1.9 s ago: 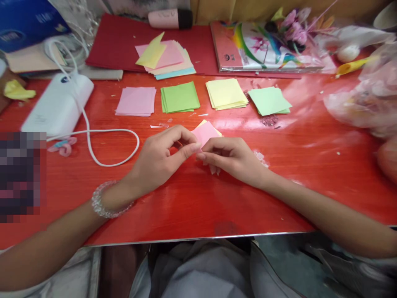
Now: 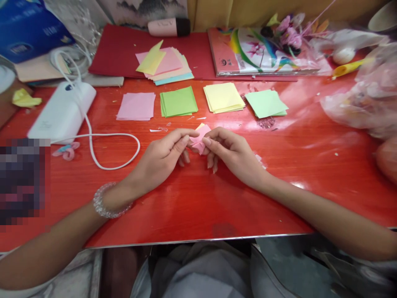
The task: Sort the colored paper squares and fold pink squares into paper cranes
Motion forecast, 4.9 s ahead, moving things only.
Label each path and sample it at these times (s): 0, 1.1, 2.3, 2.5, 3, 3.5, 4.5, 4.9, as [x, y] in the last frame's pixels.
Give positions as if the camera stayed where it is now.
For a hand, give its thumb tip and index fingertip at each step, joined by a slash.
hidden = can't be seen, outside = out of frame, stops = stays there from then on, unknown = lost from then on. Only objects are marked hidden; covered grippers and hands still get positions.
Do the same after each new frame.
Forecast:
small folded pink paper piece: [197, 143] [197, 147] [199, 156] [199, 156] [194, 152] [185, 141] hidden hidden
left hand: [191, 140]/[199, 134] [194, 146]/[191, 153] [203, 159]/[190, 166] [203, 158]/[192, 166] [197, 152]/[193, 158] [188, 135]/[186, 144] [189, 134]/[184, 117] [199, 144]/[197, 128]
right hand: [203, 139]/[206, 148] [200, 144]/[206, 154] [199, 156]/[202, 163] [200, 155]/[202, 164] [201, 145]/[202, 154] [216, 128]/[211, 137] [228, 120]/[220, 130] [239, 116]/[232, 127]

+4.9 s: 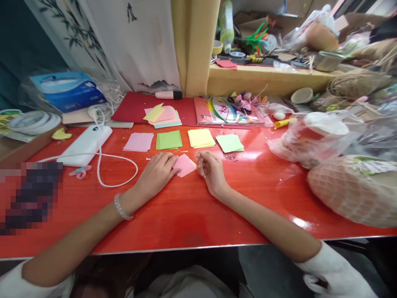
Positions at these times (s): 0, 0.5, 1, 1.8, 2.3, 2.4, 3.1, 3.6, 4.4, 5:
pink paper square: [185, 166] [184, 166] [183, 162] [178, 166] [181, 165] [181, 164] [177, 165] [174, 168] stops
left hand: [180, 169]/[180, 158] [179, 171]/[179, 160] [172, 169]/[178, 164] [163, 165]/[170, 159] [170, 174]/[176, 171] [172, 171]/[175, 170] [175, 168]/[173, 162] [174, 169]/[174, 164] [175, 170]/[174, 166] [175, 169]/[175, 167]
right hand: [202, 152]/[198, 158] [196, 155]/[193, 161] [193, 155]/[190, 162] [192, 155]/[187, 164] [184, 163]/[180, 159] [185, 162]/[181, 157] [182, 166]/[176, 164] [181, 166]/[177, 167] stops

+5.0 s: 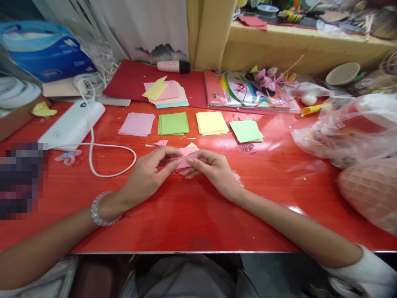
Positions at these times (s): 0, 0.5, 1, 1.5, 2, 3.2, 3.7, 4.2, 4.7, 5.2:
pink paper square: [181, 162] [178, 167] [178, 168] [184, 161] [187, 156] [187, 157] [186, 160] [188, 172] [184, 165] [185, 166]
left hand: [181, 162]/[180, 158] [186, 168]/[183, 158] [188, 169]/[181, 169] [185, 165]/[181, 172] [188, 163]/[183, 170] [169, 168]/[185, 161] [175, 169]/[183, 154] [183, 172]/[190, 162] [179, 159]/[181, 150] [177, 163]/[181, 157]
right hand: [190, 158]/[185, 163] [187, 165]/[186, 168] [188, 165]/[186, 169] [192, 157]/[191, 162] [186, 162]/[190, 167] [196, 151]/[185, 157] [192, 154]/[191, 157] [184, 169]/[200, 171] [191, 158]/[188, 161] [192, 156]/[189, 164]

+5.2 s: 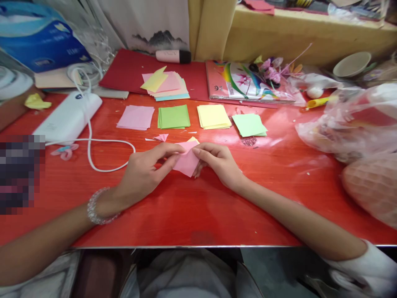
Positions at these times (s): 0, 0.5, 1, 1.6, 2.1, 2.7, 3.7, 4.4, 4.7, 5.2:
pink paper square: [186, 161] [188, 162] [192, 167] [190, 167] [191, 167] [190, 168] [185, 163] [185, 166] stops
left hand: [178, 157]/[183, 151] [178, 158]/[187, 149] [183, 160]/[188, 159] [190, 164]/[185, 158] [190, 164]/[186, 154] [189, 164]/[187, 152] [181, 156]/[176, 160] [186, 157]/[183, 162] [189, 159]/[183, 165] [187, 160]/[182, 168]
right hand: [194, 149]/[191, 158] [196, 148]/[192, 158] [192, 153]/[191, 161] [190, 156]/[190, 162] [187, 159]/[187, 164] [187, 158]/[188, 162] [192, 155]/[183, 155] [190, 159]/[179, 151] [191, 157]/[182, 154] [193, 158]/[186, 155]

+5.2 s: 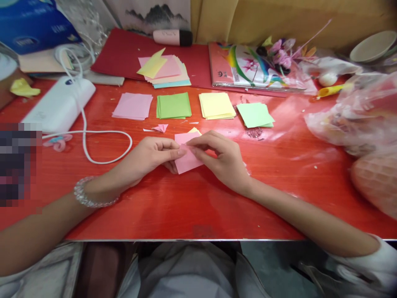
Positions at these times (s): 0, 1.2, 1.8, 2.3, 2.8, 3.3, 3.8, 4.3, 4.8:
pink paper square: [188, 159] [187, 161] [189, 160] [178, 162] [182, 159] [185, 161] [188, 163] [187, 169] [186, 169]
left hand: [188, 152]/[182, 161] [188, 153]/[188, 155] [187, 146]/[185, 152] [183, 146]/[179, 154] [181, 145]/[178, 154] [184, 147]/[176, 161] [186, 152]/[183, 158] stops
right hand: [195, 149]/[187, 146] [189, 153]/[183, 152] [189, 148]/[194, 149] [185, 158]/[185, 161] [185, 155]/[188, 160] [184, 155]/[189, 160] [184, 156]/[194, 160] [182, 161]/[193, 166] [182, 161]/[193, 166]

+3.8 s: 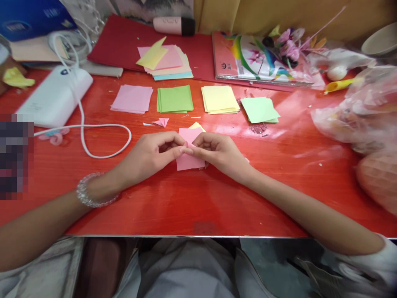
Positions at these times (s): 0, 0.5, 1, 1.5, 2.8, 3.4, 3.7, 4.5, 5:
pink paper square: [190, 158] [188, 164] [187, 165] [187, 157] [197, 151] [196, 151] [193, 155] [191, 146] [194, 145]
left hand: [188, 147]/[184, 153] [189, 146]/[181, 155] [189, 147]/[183, 156] [184, 139]/[178, 149] [189, 146]/[181, 154] [188, 147]/[183, 150] [190, 148]/[184, 152] [186, 143]/[179, 137] [187, 145]/[181, 144]
right hand: [186, 151]/[195, 155] [184, 156]/[195, 161] [184, 156]/[194, 162] [189, 146]/[196, 154] [193, 143]/[191, 134] [190, 148]/[193, 156] [187, 154]/[195, 161] [192, 142]/[194, 145] [200, 139]/[197, 129]

